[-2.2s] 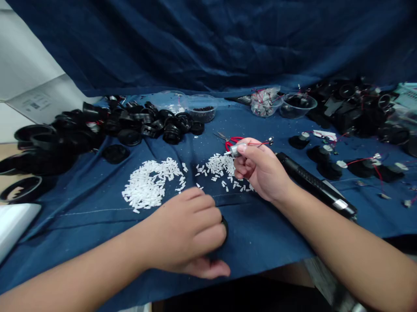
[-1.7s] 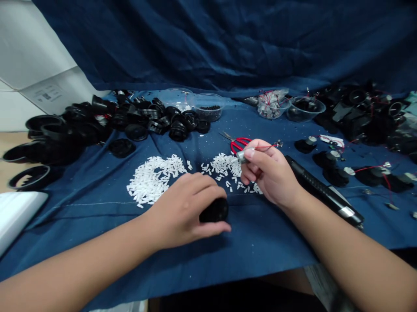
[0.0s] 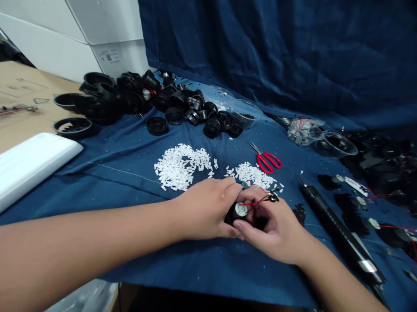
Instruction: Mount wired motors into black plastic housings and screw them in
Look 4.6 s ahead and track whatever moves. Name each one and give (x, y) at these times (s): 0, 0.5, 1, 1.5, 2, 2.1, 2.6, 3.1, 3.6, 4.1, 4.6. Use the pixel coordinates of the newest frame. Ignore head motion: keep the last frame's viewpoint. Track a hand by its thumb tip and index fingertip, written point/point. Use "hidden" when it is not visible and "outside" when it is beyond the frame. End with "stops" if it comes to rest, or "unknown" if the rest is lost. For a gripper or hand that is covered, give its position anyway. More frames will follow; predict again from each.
left hand: (242, 236)/(234, 207) (241, 233)/(235, 207) (241, 231)/(235, 208) (235, 206)/(236, 198) (241, 221)/(241, 212) (241, 221)/(240, 210) (234, 230)/(235, 202) (232, 227)/(235, 208) (241, 222)/(247, 220) (243, 219)/(242, 223) (247, 222)/(234, 227)
right hand: (236, 222)/(239, 210) (238, 223)/(243, 213) (237, 223)/(260, 225) (246, 217)/(241, 208) (249, 212)/(254, 217) (250, 214)/(254, 216) (257, 208)/(256, 212) (252, 198)/(247, 202) (254, 212)/(258, 217) (245, 215)/(251, 217) (242, 213)/(250, 215)

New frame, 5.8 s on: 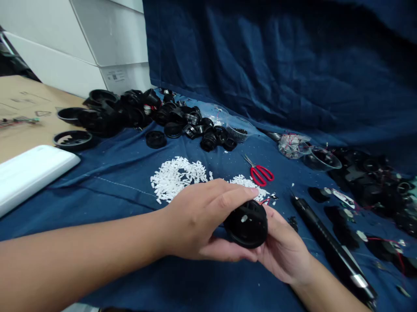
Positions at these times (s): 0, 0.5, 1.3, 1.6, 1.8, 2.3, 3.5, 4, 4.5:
black round plastic housing: (246, 224) (235, 232) (244, 252) (246, 246) (248, 248) (246, 250) (222, 223) (233, 227) (246, 232)
small silver wired motor: (245, 218) (232, 226) hidden hidden hidden hidden hidden hidden (243, 231)
left hand: (254, 262)/(263, 199) (257, 270)/(244, 213) (269, 289)/(241, 226) (262, 266)/(239, 221) (262, 263)/(239, 221) (265, 281)/(243, 222) (224, 229)/(251, 218) unknown
right hand: (258, 211)/(244, 211) (246, 233)/(242, 215) (232, 244)/(232, 244) (226, 248)/(229, 237) (225, 250)/(230, 236) (230, 242)/(228, 234) (289, 230)/(306, 201) outside (400, 300)/(361, 277)

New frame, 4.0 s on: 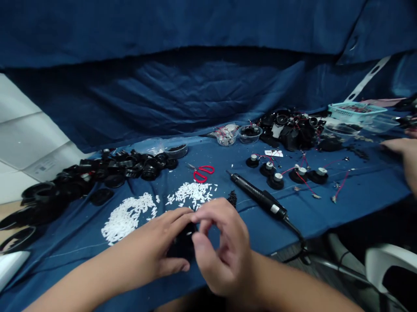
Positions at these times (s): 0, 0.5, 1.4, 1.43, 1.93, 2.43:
black electric screwdriver: (259, 196) (265, 198) (308, 215) (308, 215) (305, 214) (303, 214)
right hand: (195, 243)/(192, 221) (272, 217)/(262, 215) (304, 205)/(302, 201) stops

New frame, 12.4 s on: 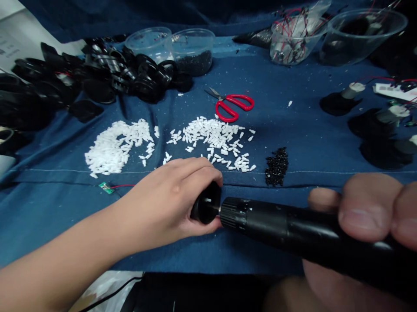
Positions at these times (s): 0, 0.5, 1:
black round plastic housing: (207, 204) (205, 207) (194, 193)
small silver wired motor: (207, 200) (206, 203) (194, 190)
black electric screwdriver: (319, 237) (378, 225) outside
left hand: (217, 211)/(219, 189) (215, 211)/(220, 188) (217, 209)/(212, 176)

